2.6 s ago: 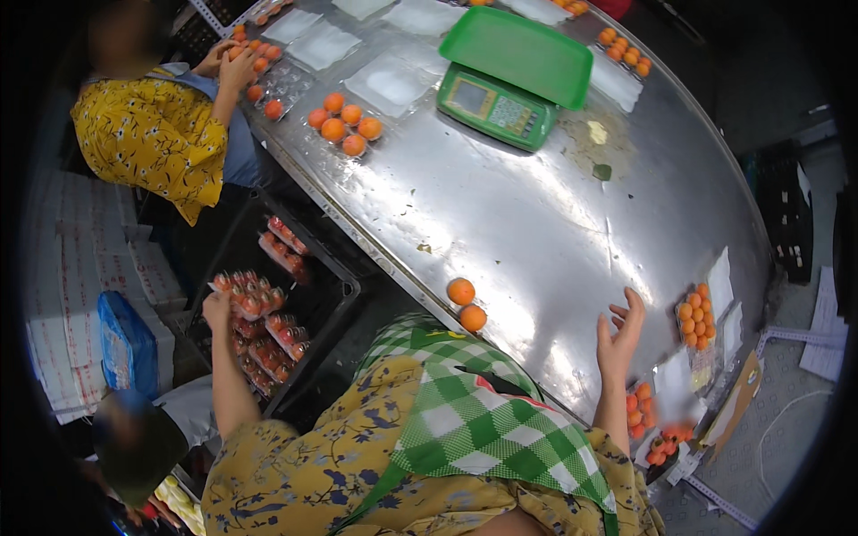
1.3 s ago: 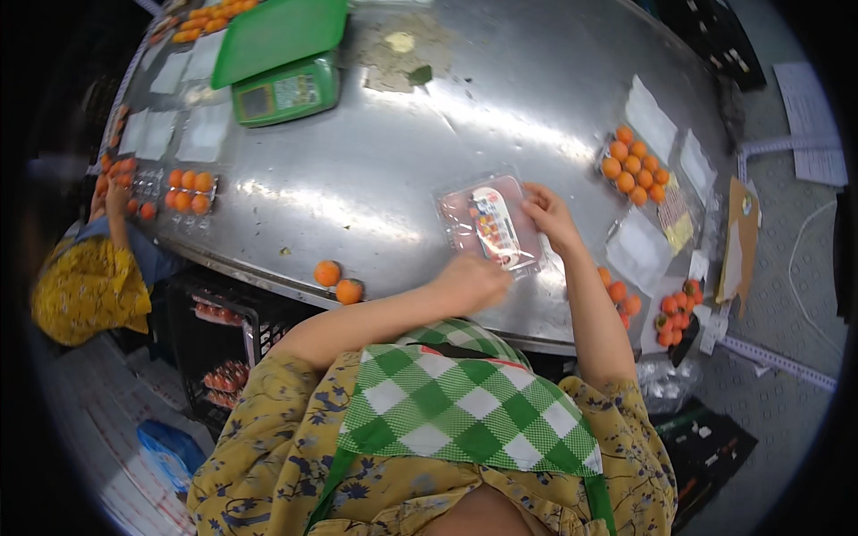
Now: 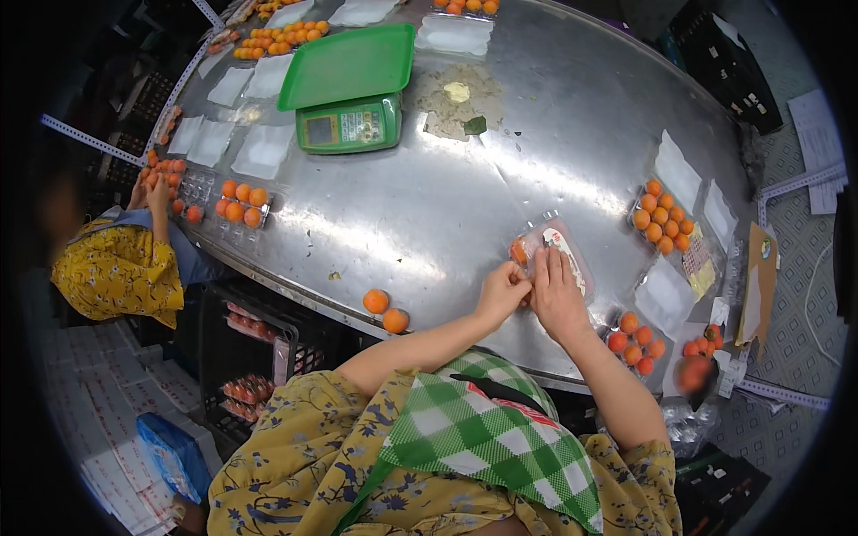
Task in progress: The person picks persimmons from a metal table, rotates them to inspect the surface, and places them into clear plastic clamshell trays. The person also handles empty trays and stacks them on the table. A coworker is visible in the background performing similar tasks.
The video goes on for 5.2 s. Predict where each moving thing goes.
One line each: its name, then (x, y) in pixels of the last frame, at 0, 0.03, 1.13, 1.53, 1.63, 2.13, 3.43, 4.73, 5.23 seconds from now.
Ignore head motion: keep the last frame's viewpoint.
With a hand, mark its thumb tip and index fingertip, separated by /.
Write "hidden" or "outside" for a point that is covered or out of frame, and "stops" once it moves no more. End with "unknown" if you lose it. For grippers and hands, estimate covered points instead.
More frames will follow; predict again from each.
clear clamshell tray with label: (551, 257) (551, 258) (543, 259) (538, 263) stops
thin white foam sheet: hidden hidden (526, 282) (568, 216) (559, 211) (549, 220) stops
orange-red persimmon: hidden hidden (535, 251) (535, 251) (535, 251) (535, 251) (514, 253) (497, 256) (497, 256)
left hand: (527, 283)/(522, 284) (528, 283)/(523, 284) (464, 282)/(462, 270) (461, 288)/(464, 274) (457, 299)/(461, 284) (486, 275)/(502, 254) (471, 271)/(481, 240) (483, 279)/(481, 254) (484, 279)/(482, 254)
right hand: (534, 291)/(545, 251) (535, 291)/(544, 250) (527, 325)/(536, 314) (608, 212)/(610, 210) (597, 209)/(599, 206) (583, 218)/(597, 199) (502, 269)/(505, 257) (496, 268)/(507, 254) (495, 267)/(508, 252)

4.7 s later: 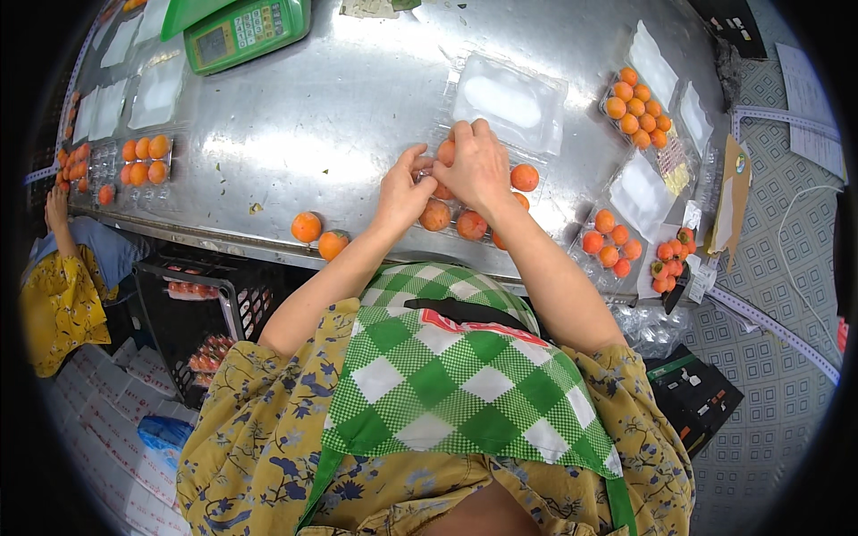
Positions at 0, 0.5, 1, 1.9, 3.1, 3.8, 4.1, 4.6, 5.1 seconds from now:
orange-red persimmon: (448, 153) (448, 153) (448, 153) (490, 155) (532, 204) (518, 201) (511, 204) (555, 227) (656, 278)
left hand: (429, 178)/(424, 148) (431, 177)/(425, 147) (430, 178)/(426, 147) (461, 192)/(444, 130) (468, 186)/(485, 169) (491, 217)/(488, 171) (486, 220)/(482, 174) (496, 231)/(498, 197) (485, 222)/(485, 196)
right hand: (445, 164)/(457, 145) (443, 162)/(457, 143) (447, 161)/(457, 141) (507, 134)/(474, 133) (505, 226)/(508, 165) (502, 227)/(504, 164) (491, 232)/(495, 171) (524, 245)/(539, 198) (644, 276)/(657, 274)

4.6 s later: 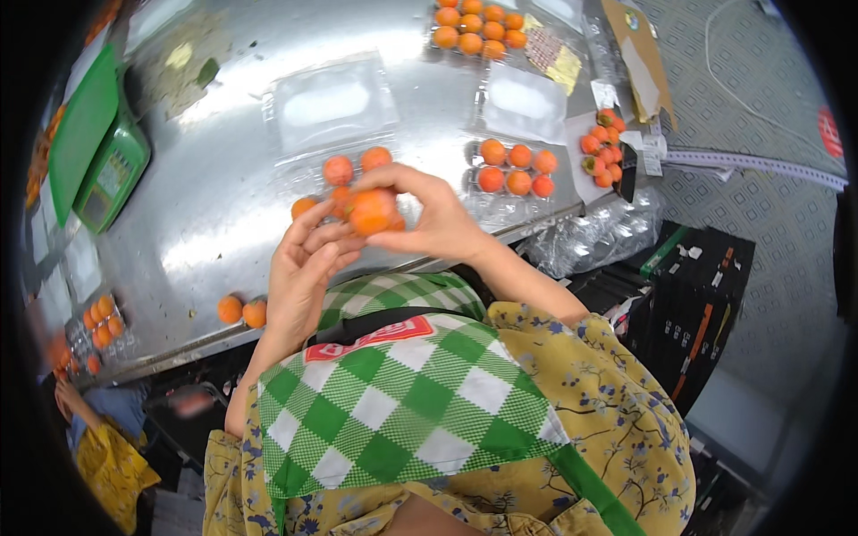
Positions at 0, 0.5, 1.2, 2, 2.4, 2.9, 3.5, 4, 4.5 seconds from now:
orange-red persimmon: (371, 212) (596, 177) (591, 182) (591, 184) (589, 184) (589, 184) hidden hidden hidden
pile of persimmons on a white sheet: (603, 147) (603, 147) (603, 147) (603, 147) (603, 147) (603, 147) (610, 147) (615, 136) (627, 132)
left hand: (334, 243)/(335, 205) (336, 235)/(332, 208) (323, 186)/(336, 161) (324, 176)/(338, 168) (319, 189)/(335, 155) (314, 211)/(313, 165) (349, 204)/(350, 162) (353, 215)/(352, 172) (348, 217)/(339, 175)
right hand: (379, 236)/(367, 185) (585, 179)/(598, 171) (582, 183)/(596, 182) (580, 185)/(604, 175) (616, 187)/(635, 192) (614, 172)/(635, 170) (568, 181)/(566, 158) (590, 156)/(588, 139) (611, 151)/(610, 134)

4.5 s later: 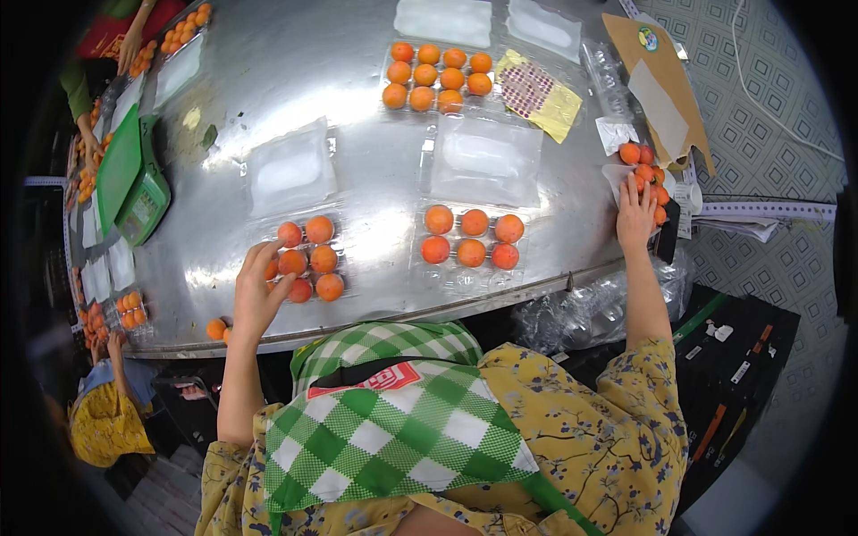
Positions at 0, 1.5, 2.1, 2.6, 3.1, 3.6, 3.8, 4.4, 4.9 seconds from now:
clear clamshell tray with white liner: (540, 54) (587, 178) (591, 194) (577, 181) stops
left hand: (288, 278)/(280, 242) (283, 279)/(281, 247) (280, 285)/(277, 252) (278, 283)/(271, 252) (273, 274)/(264, 249) (277, 268)/(261, 242) stops
right hand: (627, 204)/(626, 182) (626, 234)/(626, 227) (629, 247)/(636, 240) (618, 244)/(628, 233) (393, 232)/(396, 203) (296, 240)/(301, 226) (296, 238)/(300, 226) (296, 237)/(302, 224) (334, 241)/(316, 219)

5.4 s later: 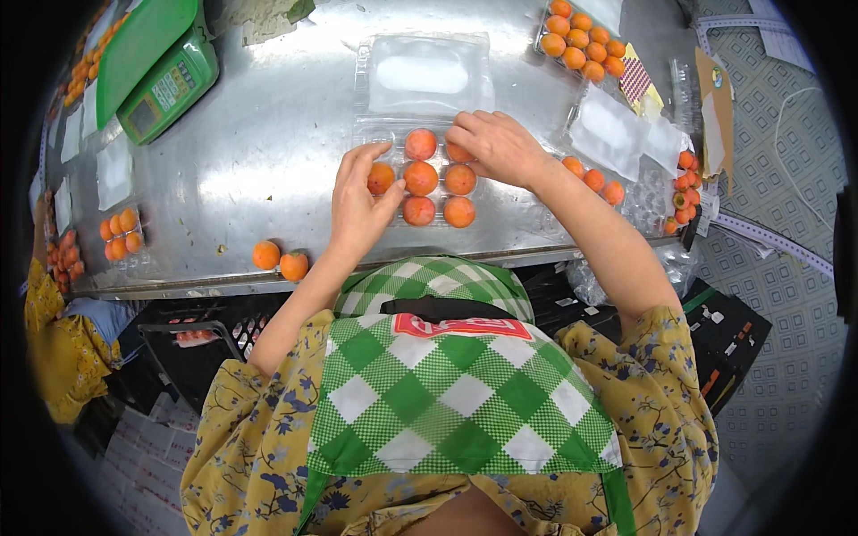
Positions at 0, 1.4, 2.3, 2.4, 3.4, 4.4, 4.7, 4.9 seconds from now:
orange persimmon: (460, 147) (484, 183) (639, 169) (642, 170) stops
orange persimmon: (460, 180) (460, 180) (460, 180) (460, 180) (461, 179) (481, 181) (491, 191) (496, 192)
left hand: (396, 184)/(388, 146) (475, 208)/(484, 159) (410, 173)/(418, 135) (415, 172)/(422, 137) (406, 155)/(426, 137) (470, 218)/(471, 149) (490, 222)/(477, 154) (482, 220)/(474, 162)
right hand: (466, 154)/(459, 143) (505, 187)/(476, 159) (634, 174)/(645, 162) (635, 175)/(646, 163) (473, 192)/(475, 164) (499, 168)/(469, 162) (500, 199)/(477, 160) (498, 214)/(491, 151)

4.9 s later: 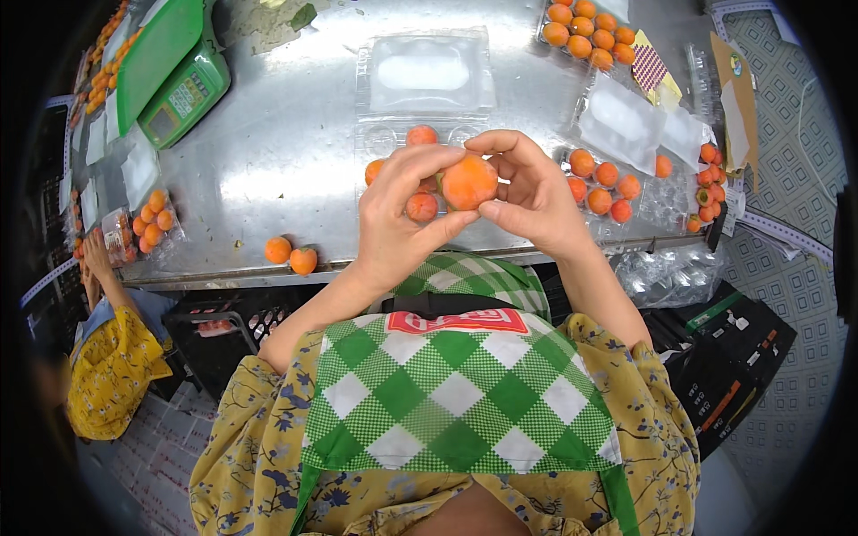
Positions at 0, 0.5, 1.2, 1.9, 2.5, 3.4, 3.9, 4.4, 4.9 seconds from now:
orange persimmon: (469, 182) (468, 188) (552, 184) (678, 172) stops
orange persimmon: (421, 175) (421, 175) (421, 175) (421, 175) (421, 175) (421, 176) (422, 176) (446, 176) (441, 179)
left hand: (470, 214)/(455, 154) (469, 219)/(454, 158) (478, 221)/(473, 161) (406, 186)/(401, 147) (378, 171)/(371, 150) unknown
right hand: (479, 206)/(474, 142) (488, 175)/(473, 157) (546, 191)/(536, 155) (669, 172)/(683, 165) (454, 155)/(434, 139) (428, 188)/(419, 179) (432, 196)/(413, 162) (461, 130)/(433, 170) (472, 176)/(464, 127)

